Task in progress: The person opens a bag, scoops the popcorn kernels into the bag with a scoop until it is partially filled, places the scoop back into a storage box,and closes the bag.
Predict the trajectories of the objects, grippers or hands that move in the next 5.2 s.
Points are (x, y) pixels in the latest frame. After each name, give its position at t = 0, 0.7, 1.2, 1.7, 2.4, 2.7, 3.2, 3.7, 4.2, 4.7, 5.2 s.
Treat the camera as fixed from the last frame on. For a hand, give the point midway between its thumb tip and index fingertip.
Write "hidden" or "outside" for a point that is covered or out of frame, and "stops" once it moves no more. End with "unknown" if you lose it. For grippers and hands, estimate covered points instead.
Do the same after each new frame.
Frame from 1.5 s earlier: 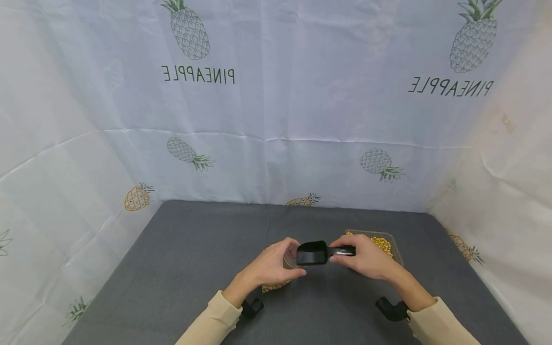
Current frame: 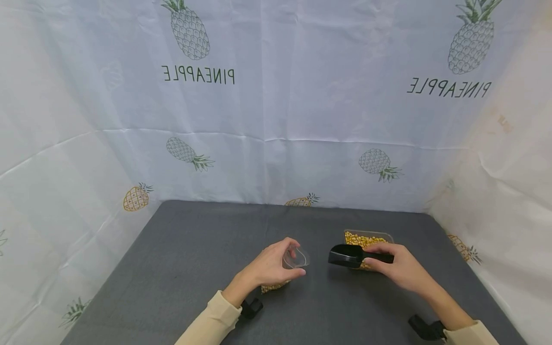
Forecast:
black plastic scoop: (354, 256) (375, 255) (386, 254) (386, 255) (378, 254) (375, 254) (373, 254) (372, 255) (372, 252) (370, 248) (368, 247)
right hand: (366, 258) (388, 258) (401, 260) (399, 259) (388, 257) (384, 259) (382, 261) (382, 262) (382, 259) (380, 256) (376, 254)

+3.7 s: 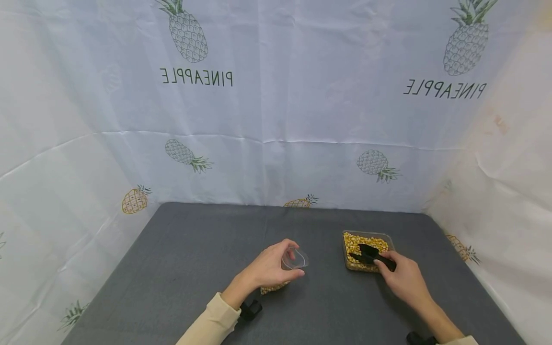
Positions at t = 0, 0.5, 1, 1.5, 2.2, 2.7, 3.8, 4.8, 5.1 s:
black plastic scoop: (371, 255) (370, 253) (369, 249) (366, 247) (367, 249) (367, 248) (378, 250) (367, 244) (360, 244)
right hand: (380, 262) (381, 259) (378, 256) (375, 254) (374, 253) (376, 253) (389, 256) (380, 249) (373, 247)

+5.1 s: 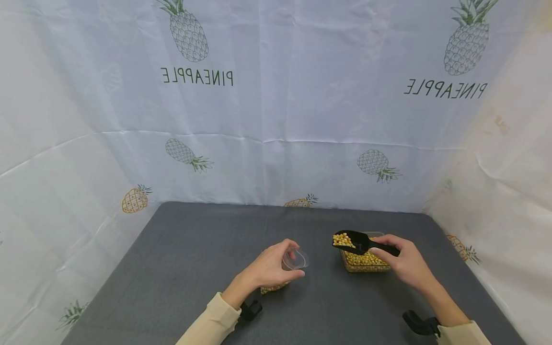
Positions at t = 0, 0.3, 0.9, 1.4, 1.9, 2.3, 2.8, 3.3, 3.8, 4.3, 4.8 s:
black plastic scoop: (361, 243) (353, 243) (338, 246) (328, 250) (322, 254) (317, 255) (315, 255) (312, 255) (310, 255) (310, 254) (320, 256)
right hand: (373, 247) (366, 247) (351, 249) (341, 253) (334, 258) (329, 258) (325, 260) (321, 260) (319, 260) (319, 260) (331, 261)

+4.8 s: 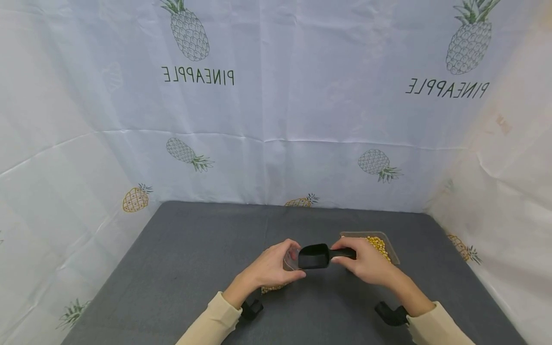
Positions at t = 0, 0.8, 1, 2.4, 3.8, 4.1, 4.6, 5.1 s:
black plastic scoop: (321, 256) (344, 256) (349, 256) (389, 253) (391, 253) (387, 253) (381, 254) (376, 253)
right hand: (332, 261) (356, 259) (362, 259) (402, 259) (401, 258) (398, 260) (389, 260) (384, 259)

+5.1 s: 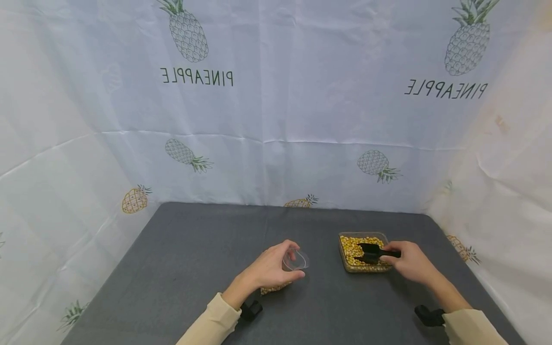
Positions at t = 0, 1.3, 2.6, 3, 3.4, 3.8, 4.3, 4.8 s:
black plastic scoop: (375, 254) (374, 252) (387, 252) (380, 250) (368, 254) (357, 254) (341, 255) (330, 255)
right hand: (383, 259) (384, 258) (401, 257) (394, 257) (381, 259) (369, 260) (354, 259) (342, 258)

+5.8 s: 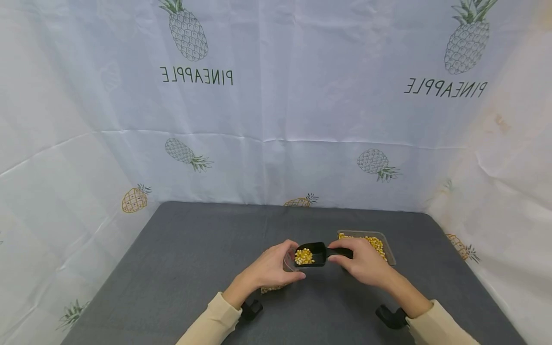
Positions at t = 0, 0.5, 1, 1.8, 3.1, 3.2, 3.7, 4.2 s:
black plastic scoop: (317, 254) (312, 255) (311, 255) (318, 255) (364, 254) (367, 253) (385, 252) (388, 252)
right hand: (328, 258) (324, 258) (322, 260) (329, 261) (377, 258) (381, 257) (399, 258) (402, 257)

